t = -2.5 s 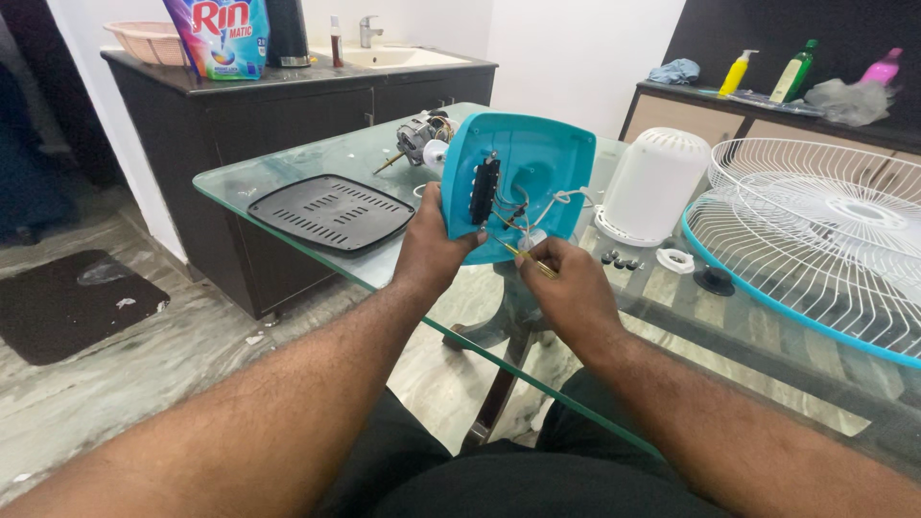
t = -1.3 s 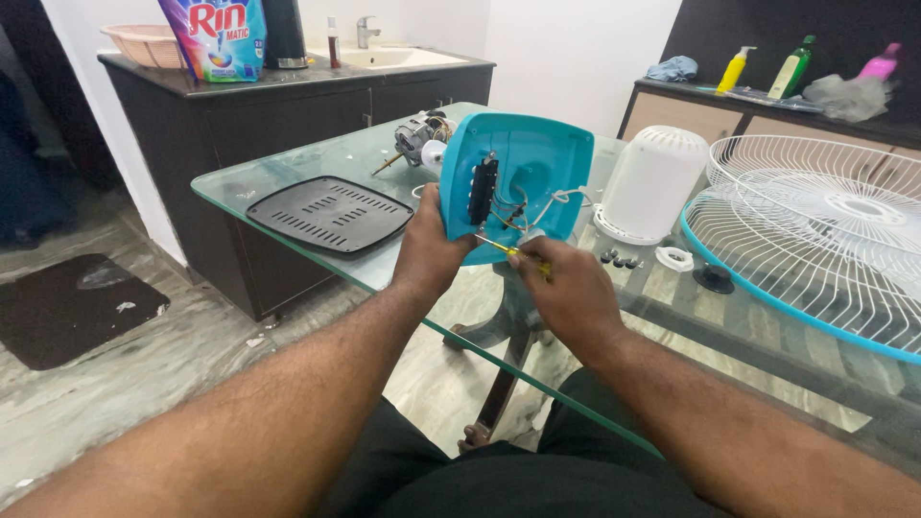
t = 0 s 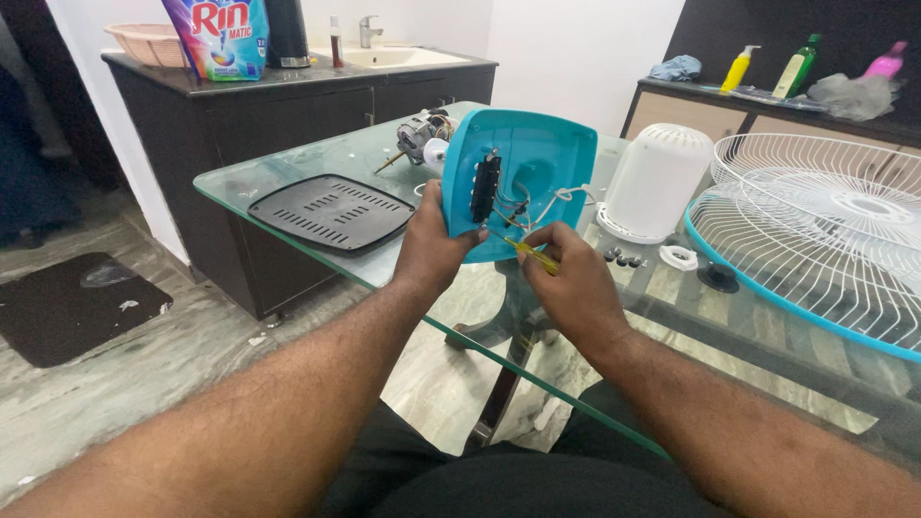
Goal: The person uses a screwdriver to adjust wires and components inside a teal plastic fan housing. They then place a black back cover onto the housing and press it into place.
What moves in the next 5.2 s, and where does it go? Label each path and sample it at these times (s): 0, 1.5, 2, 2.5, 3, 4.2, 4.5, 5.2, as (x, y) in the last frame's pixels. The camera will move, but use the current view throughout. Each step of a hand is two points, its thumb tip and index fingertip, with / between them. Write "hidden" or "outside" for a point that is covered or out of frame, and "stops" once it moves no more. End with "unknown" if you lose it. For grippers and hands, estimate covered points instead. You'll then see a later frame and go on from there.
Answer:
right hand: (521, 252)/(532, 245) (526, 246)/(527, 247) (522, 249)/(526, 247) (520, 242)/(527, 249) (516, 249)/(528, 248) (515, 269)/(529, 251) (521, 256)/(529, 265) (523, 260)/(531, 259)

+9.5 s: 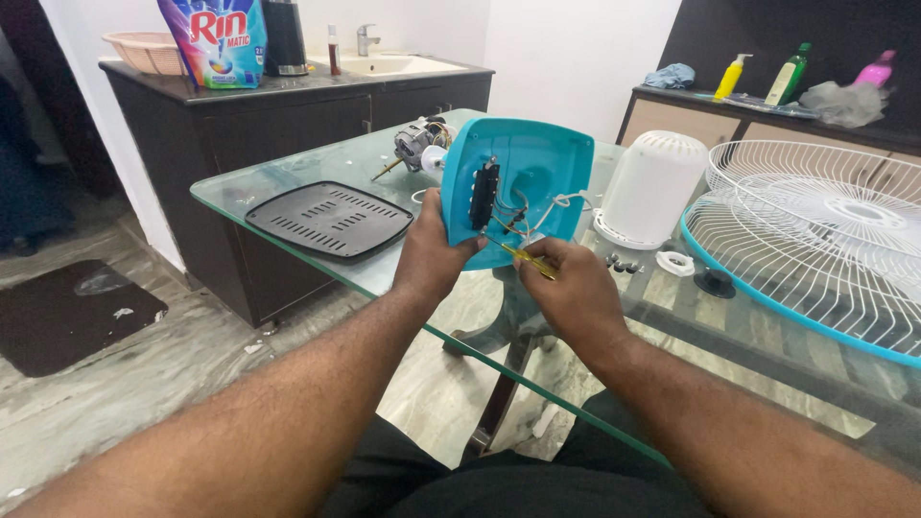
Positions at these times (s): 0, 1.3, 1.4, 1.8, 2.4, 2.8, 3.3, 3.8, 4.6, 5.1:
yellow-handled screwdriver: (522, 256) (520, 261) (519, 260) (519, 261) (518, 259) (519, 258) (519, 259) (518, 258) (515, 260) (504, 250)
right hand: (518, 263)/(526, 259) (514, 268)/(517, 254) (514, 269)/(518, 253) (514, 267)/(517, 255) (514, 268)/(519, 253) (517, 267)/(518, 252) (516, 268)/(517, 253) (517, 264)/(519, 253) (522, 252)/(501, 260) (507, 251)/(507, 249)

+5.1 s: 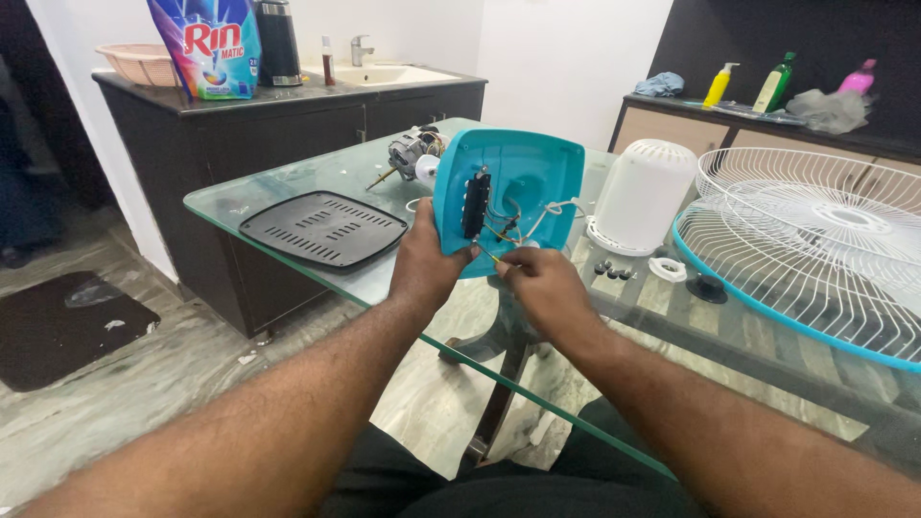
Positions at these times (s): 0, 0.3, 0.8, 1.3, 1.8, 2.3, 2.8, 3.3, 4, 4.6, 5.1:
teal plastic fan housing: (508, 200) (506, 202) (510, 202) (509, 202) (509, 202) (507, 203) (503, 199) (493, 190) (493, 180) (487, 190) (485, 191)
yellow-handled screwdriver: (497, 260) (501, 267) (507, 263) (502, 262) (495, 258) (494, 260) (506, 268) (541, 247) (521, 268) (510, 248) (518, 246)
white cylindrical capacitor: (528, 245) (528, 245) (528, 245) (528, 245) (528, 245) (528, 245) (528, 245) (528, 245) (528, 245) (489, 262) (512, 256)
left hand: (476, 250)/(448, 215) (476, 252)/(446, 215) (478, 253)/(451, 219) (477, 253)/(448, 217) (478, 253)/(448, 216) (476, 253)/(448, 215) (469, 249)/(447, 212) (450, 224)/(431, 209) (422, 199)/(438, 213) (432, 221)/(432, 214) (427, 228)/(423, 216)
right hand: (499, 262)/(500, 260) (508, 258)/(485, 265) (505, 266)/(508, 260) (500, 264)/(503, 261) (497, 264)/(497, 266) (503, 265)/(489, 269) (507, 266)/(494, 277) (533, 253)/(533, 257) (508, 279)/(513, 275) (487, 259)/(502, 254) (500, 260)/(533, 246)

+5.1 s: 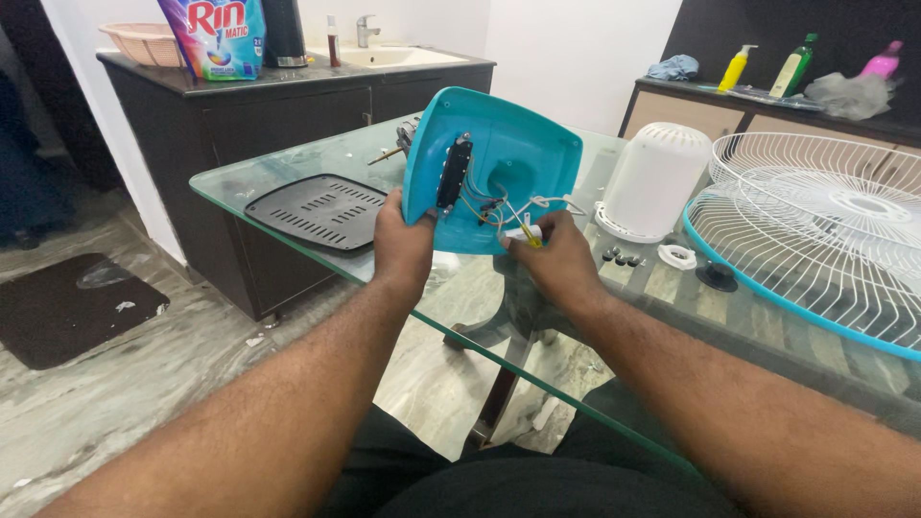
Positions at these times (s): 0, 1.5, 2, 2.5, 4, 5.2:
teal plastic fan housing: (492, 171) (503, 164) (510, 156) (507, 162) (479, 188) (474, 186)
yellow-handled screwdriver: (525, 229) (543, 197) (540, 201) (540, 205) (531, 188) (541, 186)
white cylindrical capacitor: (521, 235) (526, 195) (524, 197) (526, 201) (514, 186) (514, 176)
left hand: (432, 209)/(428, 197) (427, 185)/(425, 107) (443, 155)/(474, 73) (483, 107)/(523, 63) (483, 185)/(488, 172) (485, 181)/(480, 169)
right hand: (506, 242)/(540, 229) (517, 214)/(535, 173) (517, 219)/(536, 179) (515, 220)/(534, 180) (504, 208)/(516, 159) (512, 203)/(522, 178)

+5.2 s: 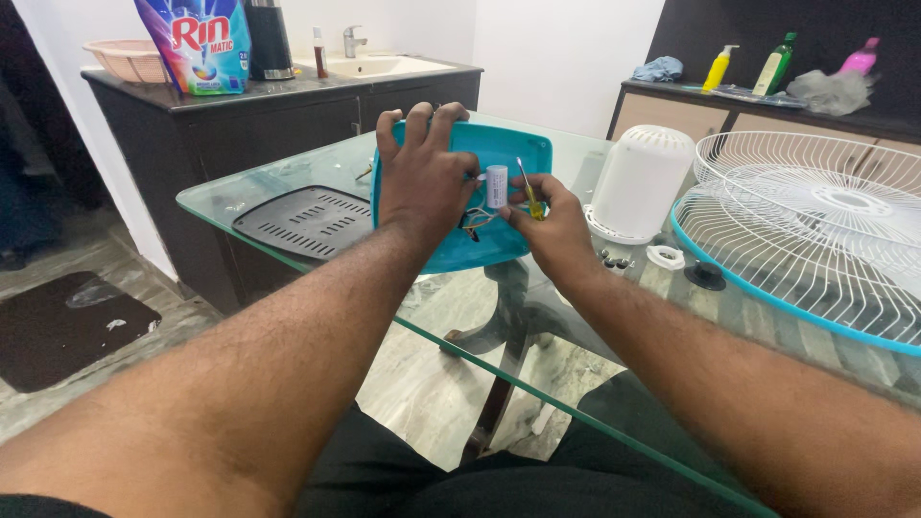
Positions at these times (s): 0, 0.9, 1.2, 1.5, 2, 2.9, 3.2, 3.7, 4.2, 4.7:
yellow-handled screwdriver: (530, 193) (639, 245) (639, 245) (655, 218) (593, 208) (514, 161) (515, 161) (515, 160) (510, 156) (509, 152)
white cylindrical capacitor: (497, 187) (495, 188) (495, 188) (495, 188) (496, 188) (495, 200) (494, 200) (493, 201) stops
right hand: (501, 210)/(511, 185) (632, 270)/(636, 260) (631, 268)/(635, 264) (633, 240)/(644, 237) (558, 224)/(559, 221) (482, 184)/(487, 173) (483, 183)/(486, 177) stops

